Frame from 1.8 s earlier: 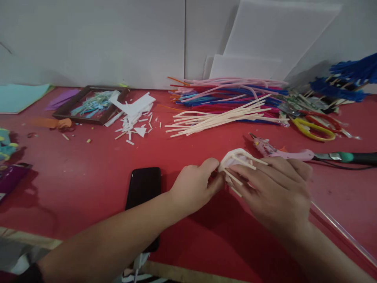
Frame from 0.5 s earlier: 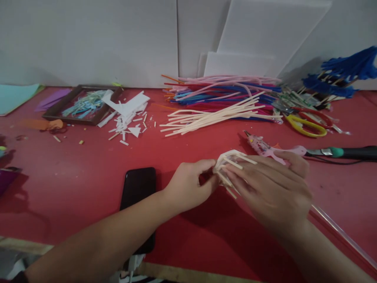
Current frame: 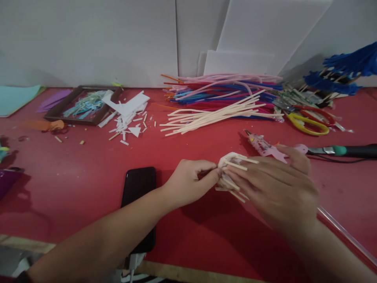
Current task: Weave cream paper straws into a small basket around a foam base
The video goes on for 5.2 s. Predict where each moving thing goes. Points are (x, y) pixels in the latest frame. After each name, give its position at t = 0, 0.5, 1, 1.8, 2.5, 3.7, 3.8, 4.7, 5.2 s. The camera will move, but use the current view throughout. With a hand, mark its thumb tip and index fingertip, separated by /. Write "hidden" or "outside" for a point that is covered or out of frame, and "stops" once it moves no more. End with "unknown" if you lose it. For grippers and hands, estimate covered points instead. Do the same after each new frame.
cream straw basket with white foam base: (233, 171) (234, 170) (233, 171) (229, 167) (228, 172) (231, 171) (229, 172) (227, 165) (226, 163)
left hand: (220, 171)/(219, 186) (218, 176)/(211, 187) (219, 177)/(213, 189) (215, 171)/(212, 177) (216, 171)/(215, 176) (221, 166)/(217, 157) (221, 171)/(221, 160) (216, 166)/(222, 167) (215, 163)/(220, 167)
right hand: (236, 169)/(226, 171) (235, 173)/(225, 169) (230, 170)/(224, 169) (233, 167)/(225, 164) (232, 169)/(225, 170) (238, 165)/(230, 165) (236, 167)/(229, 167) (238, 165)/(233, 165) (228, 175)/(224, 173)

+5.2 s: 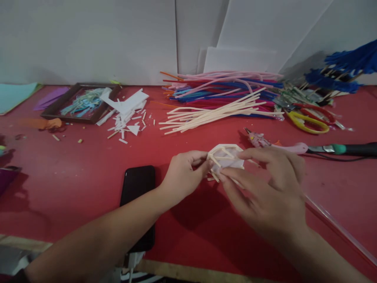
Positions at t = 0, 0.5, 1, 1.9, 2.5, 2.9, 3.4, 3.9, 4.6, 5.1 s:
cream straw basket with white foam base: (226, 161) (226, 162) (226, 165) (235, 190) (232, 190) (230, 191) (227, 193) (234, 201) (232, 181) (220, 162)
pink hot glue gun: (272, 145) (272, 145) (272, 145) (272, 145) (272, 145) (272, 145) (272, 145) (272, 145) (272, 150) (281, 159)
left hand: (215, 161)/(219, 165) (212, 162)/(217, 165) (216, 165)/(225, 158) (224, 174)/(224, 164) (202, 153)/(211, 144) (214, 156)/(207, 151) (207, 148)/(210, 147) (229, 183)/(227, 180) (220, 163)/(217, 163) (206, 154)/(208, 150)
right hand: (227, 174)/(223, 172) (236, 164)/(233, 161) (224, 173)/(222, 173) (241, 169)/(230, 172) (239, 166)/(234, 165) (237, 168)/(232, 168) (235, 171)/(230, 172) (228, 177)/(223, 178) (290, 152)/(279, 141) unknown

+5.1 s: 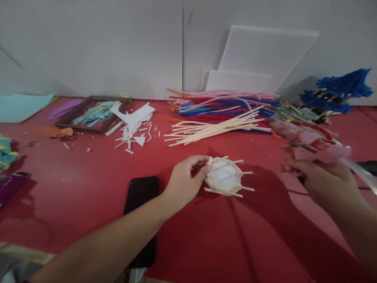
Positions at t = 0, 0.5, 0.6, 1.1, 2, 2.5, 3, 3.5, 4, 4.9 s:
cream straw basket with white foam base: (224, 175) (221, 166) (221, 166) (226, 167) (228, 168) (229, 169) (228, 171) (227, 171) (227, 166) (228, 166)
pink hot glue gun: (284, 174) (306, 197) (299, 202) (282, 203) (278, 206) (275, 205) (279, 201) (279, 196) (280, 195) (277, 192)
left hand: (210, 167)/(212, 163) (208, 163)/(209, 152) (208, 164)/(210, 152) (210, 168)/(216, 156) (214, 169)/(218, 157) (213, 170)/(218, 157) (216, 171)/(219, 157) (215, 170)/(218, 156) (216, 174)/(216, 154) (218, 174)/(217, 159)

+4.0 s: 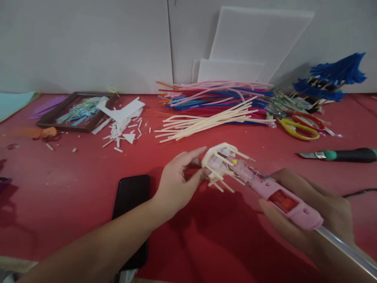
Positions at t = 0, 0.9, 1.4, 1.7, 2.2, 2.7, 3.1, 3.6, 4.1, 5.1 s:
cream straw basket with white foam base: (219, 161) (219, 161) (217, 162) (213, 160) (217, 164) (216, 167) (219, 168) (222, 165) (227, 166) (229, 169)
pink hot glue gun: (271, 189) (268, 186) (265, 182) (270, 170) (275, 156) (268, 155) stops
left hand: (207, 170)/(207, 150) (209, 170)/(209, 154) (208, 169)/(208, 155) (203, 161)/(201, 152) (206, 163)/(204, 153) (209, 167)/(209, 157) (208, 170)/(212, 157) (215, 177)/(212, 164) (219, 181)/(215, 168) (216, 185)/(218, 174)
right hand: (266, 191)/(268, 193) (267, 189)/(262, 180) (266, 186)/(261, 181) unknown

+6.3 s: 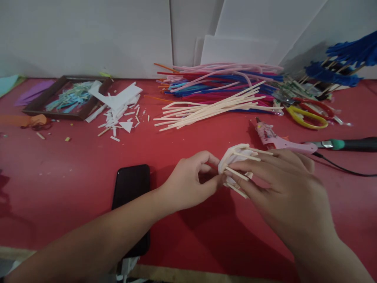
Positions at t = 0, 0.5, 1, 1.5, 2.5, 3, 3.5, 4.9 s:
left hand: (227, 180)/(220, 174) (225, 179)/(213, 172) (223, 176)/(212, 174) (219, 174)/(215, 166) (218, 177)/(217, 171) (220, 174)/(220, 166) (218, 169)/(220, 173) (216, 172)/(217, 175)
right hand: (234, 168)/(230, 171) (235, 168)/(225, 167) (230, 169)/(227, 166) (234, 163)/(231, 164) (233, 163)/(233, 160) (233, 162)/(234, 159) (237, 163)/(230, 164) (231, 169)/(227, 171)

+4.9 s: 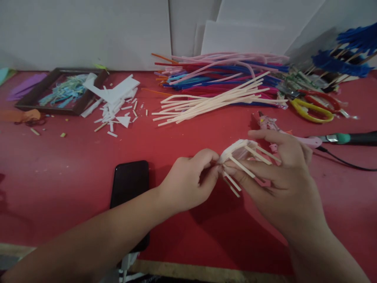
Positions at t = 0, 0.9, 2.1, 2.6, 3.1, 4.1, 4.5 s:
cream straw basket with white foam base: (237, 159) (234, 162) (235, 167) (231, 168) (234, 147) (229, 144) (230, 142)
left hand: (216, 168)/(217, 170) (219, 173)/(214, 176) (216, 172)/(214, 178) (217, 169)/(211, 178) (219, 151)/(208, 162) (214, 147)/(210, 155) (225, 162)/(216, 147)
right hand: (231, 165)/(227, 166) (232, 166)/(226, 166) (235, 162)/(232, 148) (235, 163)/(227, 152) unknown

